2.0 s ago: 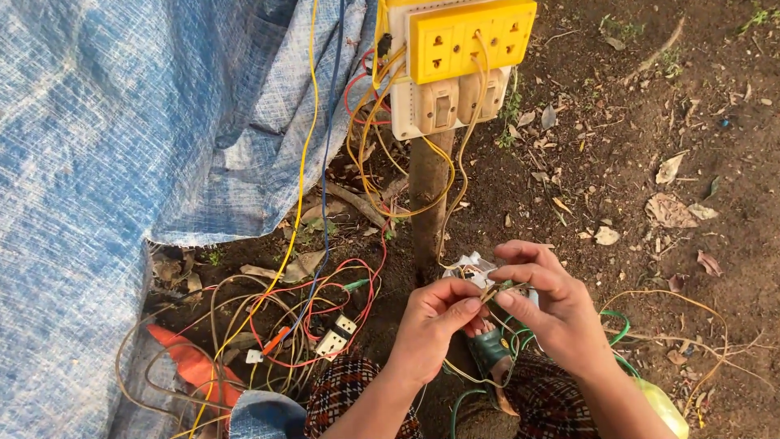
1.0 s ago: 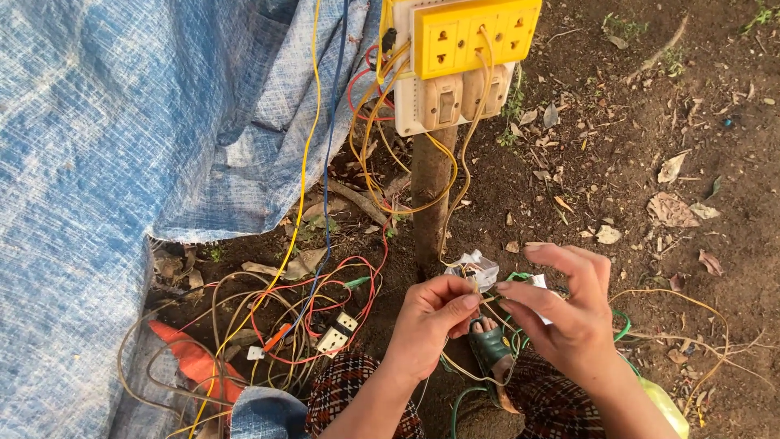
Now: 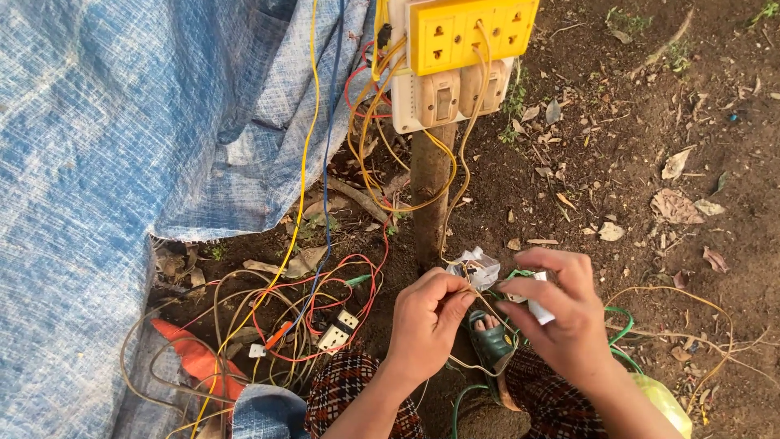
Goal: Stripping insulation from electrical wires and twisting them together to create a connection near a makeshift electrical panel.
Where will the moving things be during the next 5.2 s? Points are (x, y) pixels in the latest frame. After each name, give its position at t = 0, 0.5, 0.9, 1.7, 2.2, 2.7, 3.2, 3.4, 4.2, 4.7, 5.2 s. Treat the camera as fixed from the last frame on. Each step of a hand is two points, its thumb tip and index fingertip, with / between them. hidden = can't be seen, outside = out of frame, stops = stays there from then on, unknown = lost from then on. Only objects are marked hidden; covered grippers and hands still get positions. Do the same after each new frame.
yellow two-strand wire: (483, 301) (487, 309) (491, 320) (486, 300) (485, 314) (484, 303) (481, 315) (484, 317) (479, 313) (485, 318) (479, 310)
left hand: (471, 299)/(470, 296) (481, 310)/(480, 309) (487, 330)/(487, 329) (475, 310)/(478, 307) (481, 319)/(478, 319) (473, 314)/(472, 314) (479, 321)/(476, 324) (481, 322)/(478, 321) (477, 319)/(473, 320) (481, 319)/(475, 316) (472, 317)/(472, 317)
right hand: (500, 305)/(503, 289) (495, 318)/(497, 318) (499, 320)/(489, 302) (520, 307)/(519, 291) (492, 321)/(497, 312) (501, 319)/(502, 297) (490, 322)/(493, 316) (490, 328)/(494, 323) (488, 314)/(494, 310) (494, 328)/(494, 335) (491, 310)/(498, 304)

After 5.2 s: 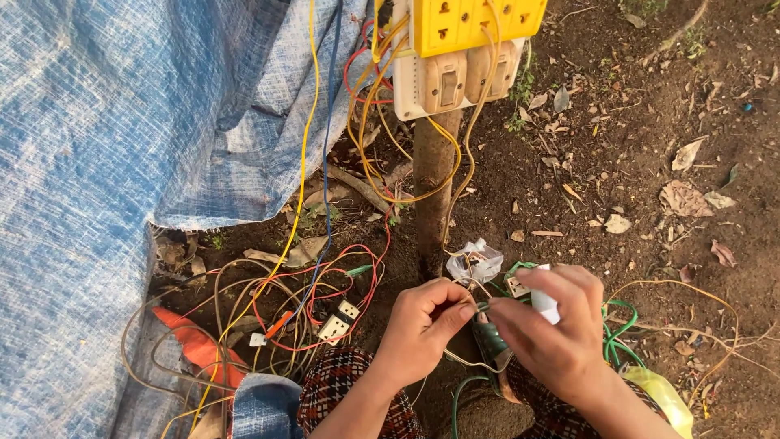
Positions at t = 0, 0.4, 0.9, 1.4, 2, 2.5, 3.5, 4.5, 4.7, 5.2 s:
yellow two-strand wire: (480, 307) (479, 312) (478, 308) (487, 312) (496, 316) (497, 318) (490, 319) (482, 319) (481, 315) (477, 328)
left hand: (473, 314)/(473, 314) (473, 319)/(474, 323) (475, 314)/(467, 308) (481, 314)/(478, 313) (487, 324)/(483, 324) (481, 323)/(487, 322) (479, 319)/(479, 322) (471, 322)/(473, 320) (469, 328)/(473, 326) (471, 341)/(470, 345)
right hand: (492, 307)/(500, 301) (493, 321)/(482, 320) (489, 313)/(488, 305) (497, 313)/(498, 320) (504, 325)/(506, 334) (512, 317)/(511, 331) (498, 322)/(497, 333) (491, 326)/(491, 326) (493, 324)/(495, 305) (487, 326)/(486, 314)

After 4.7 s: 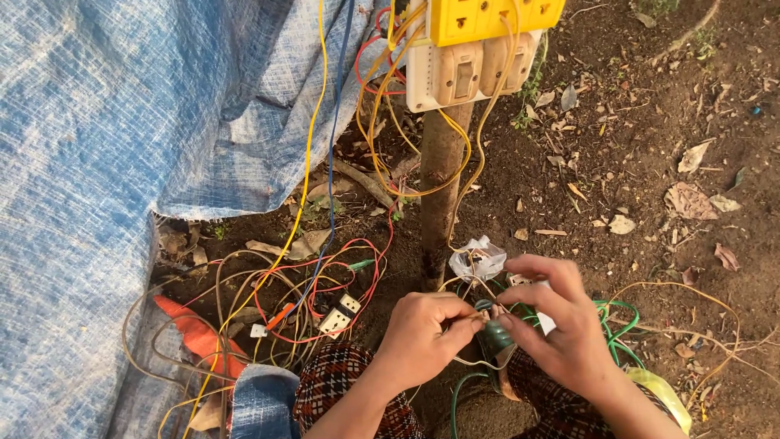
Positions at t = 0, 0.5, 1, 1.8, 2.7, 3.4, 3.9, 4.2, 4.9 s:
yellow two-strand wire: (486, 313) (482, 326) (478, 329) (491, 319) (484, 321) (478, 329) stops
left hand: (474, 326)/(477, 324) (476, 339)/(474, 343) (469, 341)/(469, 343) (480, 321)/(481, 319) (471, 323)/(471, 322) (470, 341)/(472, 336) (476, 333)/(479, 330) (469, 340)/(470, 337) (469, 331)/(467, 332)
right hand: (497, 322)/(500, 303) (492, 324)/(492, 312) (489, 333)/(487, 316) (500, 319)/(501, 333) (490, 333)/(496, 340) (489, 336)/(483, 320) (495, 328)/(501, 341) (498, 323)/(498, 309) (490, 340)/(493, 345)

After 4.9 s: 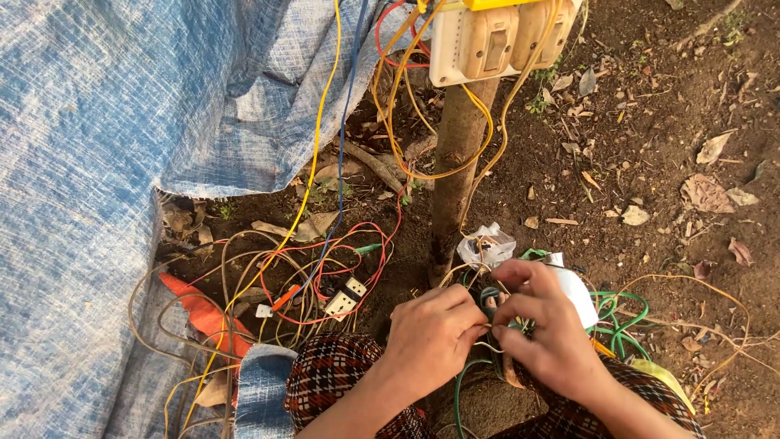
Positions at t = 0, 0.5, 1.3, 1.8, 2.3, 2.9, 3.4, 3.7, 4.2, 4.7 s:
yellow two-strand wire: (490, 326) (488, 323) (498, 325) (491, 319) (492, 324) (488, 307) (492, 309) (499, 314) (487, 303) (445, 343)
left hand: (478, 325)/(475, 327) (481, 335)/(481, 332) (486, 331)/(487, 327) (483, 331)/(483, 327) (485, 334)/(485, 332) (479, 317)/(479, 317) (489, 320)/(482, 319) (489, 319)/(490, 316) (480, 311)/(479, 309) (443, 273)/(464, 268)
right hand: (499, 335)/(501, 341) (505, 318)/(511, 309) (506, 336)/(512, 342) (506, 320)/(506, 305) (516, 310)/(517, 306) (509, 323)/(505, 306) (501, 320)/(502, 309) (507, 327)/(505, 319) (530, 305)/(527, 305) (492, 314)/(485, 308)

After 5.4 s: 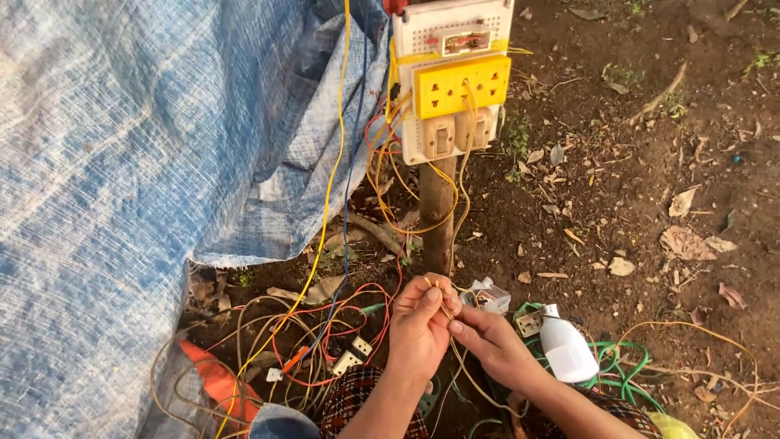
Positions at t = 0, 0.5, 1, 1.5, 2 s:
yellow two-strand wire: (453, 335) (462, 328) (438, 331) (407, 310) (413, 313)
left hand: (436, 295)/(436, 291) (444, 298)/(449, 288) (377, 280)/(380, 272) (206, 321)/(213, 307) (150, 354)/(156, 331)
right hand: (454, 328)/(442, 327) (464, 327)/(455, 322) (572, 271)/(559, 262) (540, 301)/(527, 298) (605, 273)/(602, 263)

